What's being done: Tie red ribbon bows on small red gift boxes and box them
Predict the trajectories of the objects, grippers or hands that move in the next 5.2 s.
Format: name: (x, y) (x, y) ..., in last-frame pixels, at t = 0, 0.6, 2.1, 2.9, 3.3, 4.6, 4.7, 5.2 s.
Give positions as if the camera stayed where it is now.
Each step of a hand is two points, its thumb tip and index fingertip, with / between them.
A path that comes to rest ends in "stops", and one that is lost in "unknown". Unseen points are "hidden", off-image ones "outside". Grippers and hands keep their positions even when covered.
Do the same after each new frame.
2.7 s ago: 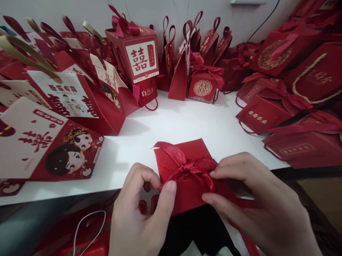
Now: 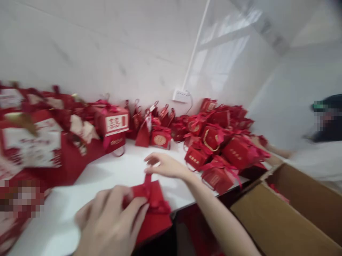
small red gift box with ribbon bow: (151, 210) (148, 219) (144, 213) (145, 214) (146, 215) (146, 213) (146, 212) (145, 222)
left hand: (143, 207)/(148, 207) (138, 219)/(144, 212) (126, 223)/outside (124, 217)/(113, 239) (122, 223)/(111, 242) (122, 213)/(110, 225) (116, 205)/(116, 211) (131, 184)/(127, 190)
right hand: (144, 171)/(145, 163) (120, 202)/(125, 205) (158, 201)/(164, 212) (162, 197)/(170, 209) (164, 197)/(173, 209) (171, 192)/(170, 203) (174, 186)/(168, 190) (158, 171)/(159, 177)

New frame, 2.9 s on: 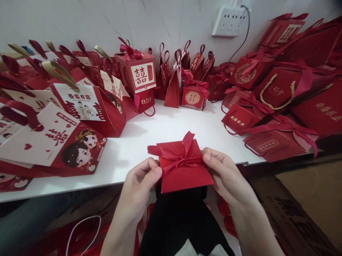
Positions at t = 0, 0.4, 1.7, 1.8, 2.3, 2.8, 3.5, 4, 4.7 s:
small red gift box with ribbon bow: (183, 166) (183, 167) (183, 165) (183, 165) (182, 172) (181, 167) (184, 174) (190, 160) (188, 155)
left hand: (162, 166)/(155, 179) (161, 170)/(153, 179) (159, 162)/(150, 168) (153, 155)/(153, 159) (165, 138)/(161, 143) (173, 135)/(167, 135) (160, 155)/(151, 151) (146, 152)/(153, 164) (179, 168)/(179, 183)
right hand: (201, 154)/(208, 165) (202, 154)/(210, 165) (211, 150)/(207, 160) (215, 145)/(204, 148) (194, 128)/(194, 134) (183, 132)/(185, 137) (197, 185)/(203, 157) (208, 183)/(217, 160) (206, 167)/(203, 152)

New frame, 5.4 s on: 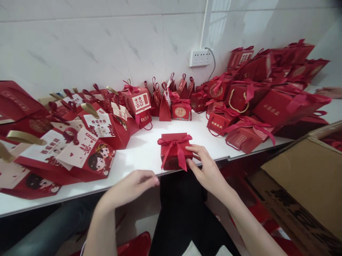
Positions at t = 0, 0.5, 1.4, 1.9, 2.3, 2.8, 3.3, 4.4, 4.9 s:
small red gift box with ribbon bow: (176, 151) (176, 150) (175, 150) (177, 150) (176, 150) (176, 149) (176, 150) (178, 152) (253, 98)
left hand: (160, 175)/(159, 183) (171, 142)/(169, 132) (170, 146)/(174, 146) (173, 159)/(174, 146) (151, 149)/(153, 137) (161, 141)/(157, 153) (158, 142)/(156, 155) (168, 163)/(164, 155) (190, 167)/(191, 168)
right hand: (190, 159)/(186, 149) (190, 159)/(185, 149) (182, 161)/(181, 171) (188, 163)/(190, 172) (208, 142)/(200, 153) (185, 133)/(191, 145) (187, 136)/(190, 146) (185, 166)/(188, 133) (302, 103)/(257, 101)

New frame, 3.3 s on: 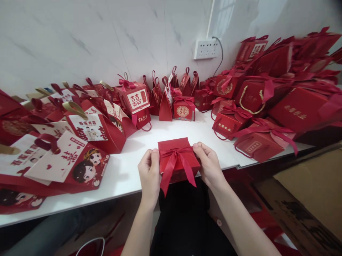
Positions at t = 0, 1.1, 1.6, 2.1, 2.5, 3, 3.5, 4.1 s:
small red gift box with ribbon bow: (178, 159) (181, 162) (303, 102) hidden hidden hidden (292, 178) (265, 184)
left hand: (157, 150)/(155, 166) (169, 176)/(163, 164) (196, 183)/(196, 181) unknown
right hand: (192, 143)/(195, 155) (189, 181)/(192, 138) outside/(304, 106) unknown

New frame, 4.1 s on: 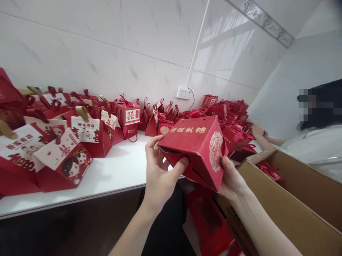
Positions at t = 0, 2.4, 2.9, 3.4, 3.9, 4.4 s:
small red gift box with ribbon bow: (194, 151) (181, 165) (175, 169) (201, 153) (221, 148) (227, 151)
left hand: (187, 155)/(164, 138) (166, 193)/(155, 151) (167, 172)/(155, 145) (170, 173)/(172, 164) (234, 177)/(203, 135) (249, 182)/(189, 133)
right hand: (221, 156)/(201, 155) (185, 197)/(200, 147) (187, 182)/(194, 150) (212, 169)/(216, 137) (247, 150)/(209, 144) (255, 151)/(212, 141)

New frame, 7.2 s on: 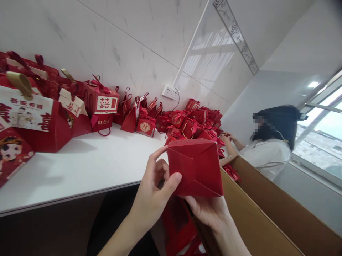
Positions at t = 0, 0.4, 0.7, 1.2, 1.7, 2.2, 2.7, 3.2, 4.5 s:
small red gift box with ribbon bow: (195, 168) (197, 168) (203, 180) (241, 183) (267, 189) (320, 201) (328, 213) (317, 211) outside
left hand: (178, 171)/(167, 147) (180, 173)/(169, 149) (189, 178)/(183, 159) (216, 193)/(213, 174) (233, 194)/(233, 177) (286, 207)/(294, 185) (293, 214)/(308, 207) (292, 210)/(302, 208) (243, 190)/(240, 191)
right hand: (206, 169)/(187, 168) (207, 169)/(189, 169) (214, 172)/(197, 180) (245, 206)/(268, 176) (273, 206)/(289, 182) outside/(312, 196) outside/(314, 205) (341, 214)/(306, 205) outside

